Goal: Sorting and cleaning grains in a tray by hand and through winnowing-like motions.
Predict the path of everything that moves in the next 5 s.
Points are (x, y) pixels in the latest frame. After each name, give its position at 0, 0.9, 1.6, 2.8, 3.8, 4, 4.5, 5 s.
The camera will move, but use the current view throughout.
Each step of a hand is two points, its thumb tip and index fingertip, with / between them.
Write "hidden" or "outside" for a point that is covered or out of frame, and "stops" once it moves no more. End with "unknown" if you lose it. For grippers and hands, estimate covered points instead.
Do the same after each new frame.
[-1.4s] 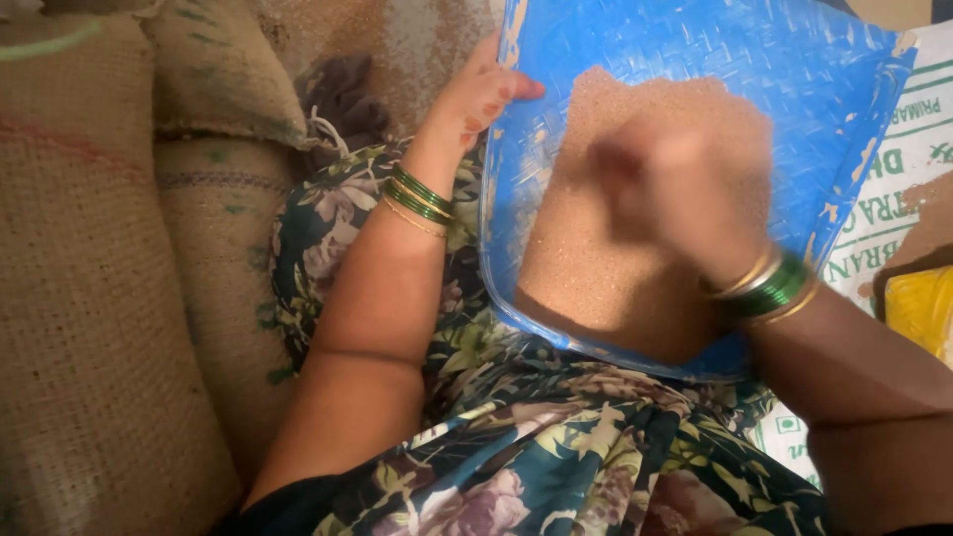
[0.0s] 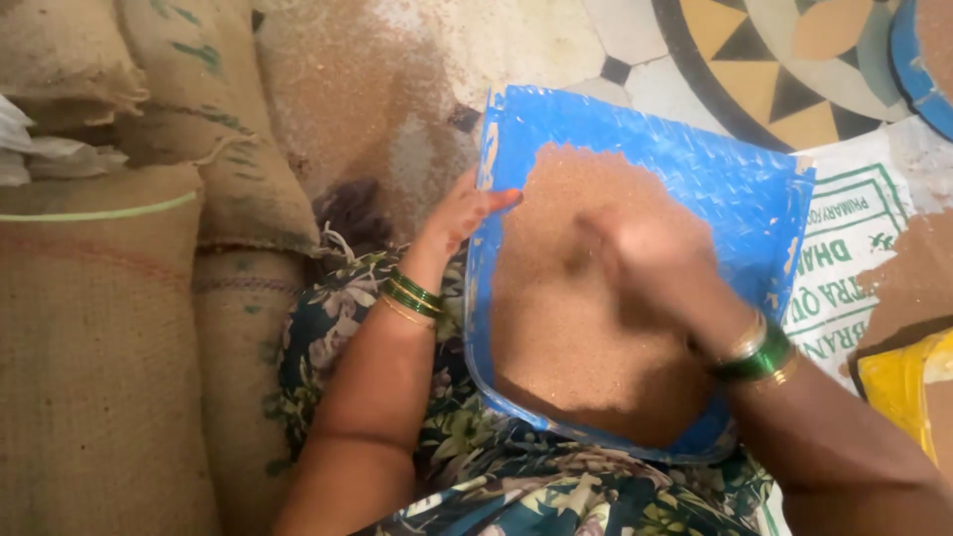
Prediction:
right hand: (608, 249)/(583, 218) (599, 136)/(605, 81) (637, 188)/(631, 179) (587, 361)/(550, 333) (584, 130)/(572, 87) (545, 176)/(545, 170) (570, 292)/(549, 284) (568, 265)/(554, 249)

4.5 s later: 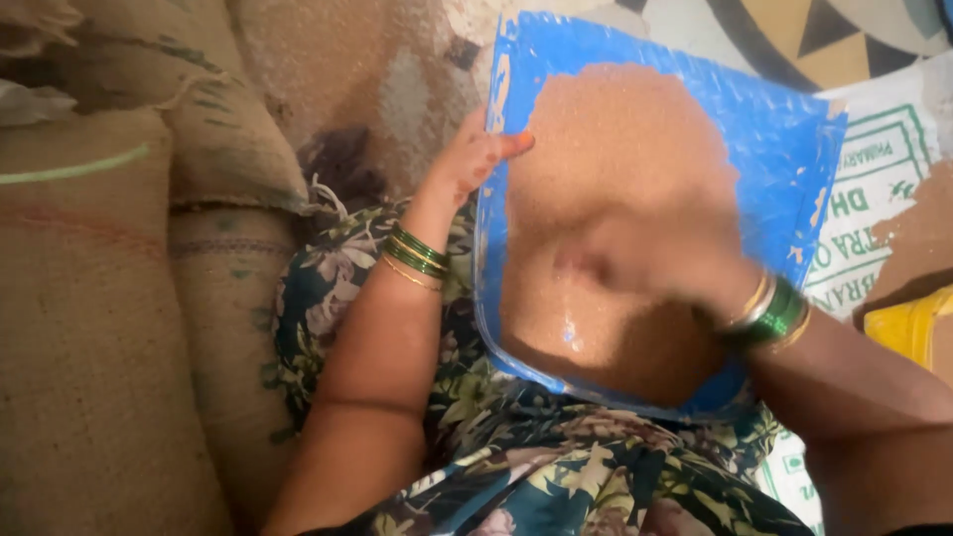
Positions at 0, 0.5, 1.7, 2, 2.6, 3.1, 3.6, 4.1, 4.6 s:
right hand: (586, 254)/(563, 245) (585, 224)/(570, 207) (713, 223)/(700, 219) (646, 311)/(621, 299) (595, 384)/(563, 377) (659, 221)/(627, 174) (632, 237)/(610, 234) (603, 312)/(554, 305) (642, 196)/(641, 189)

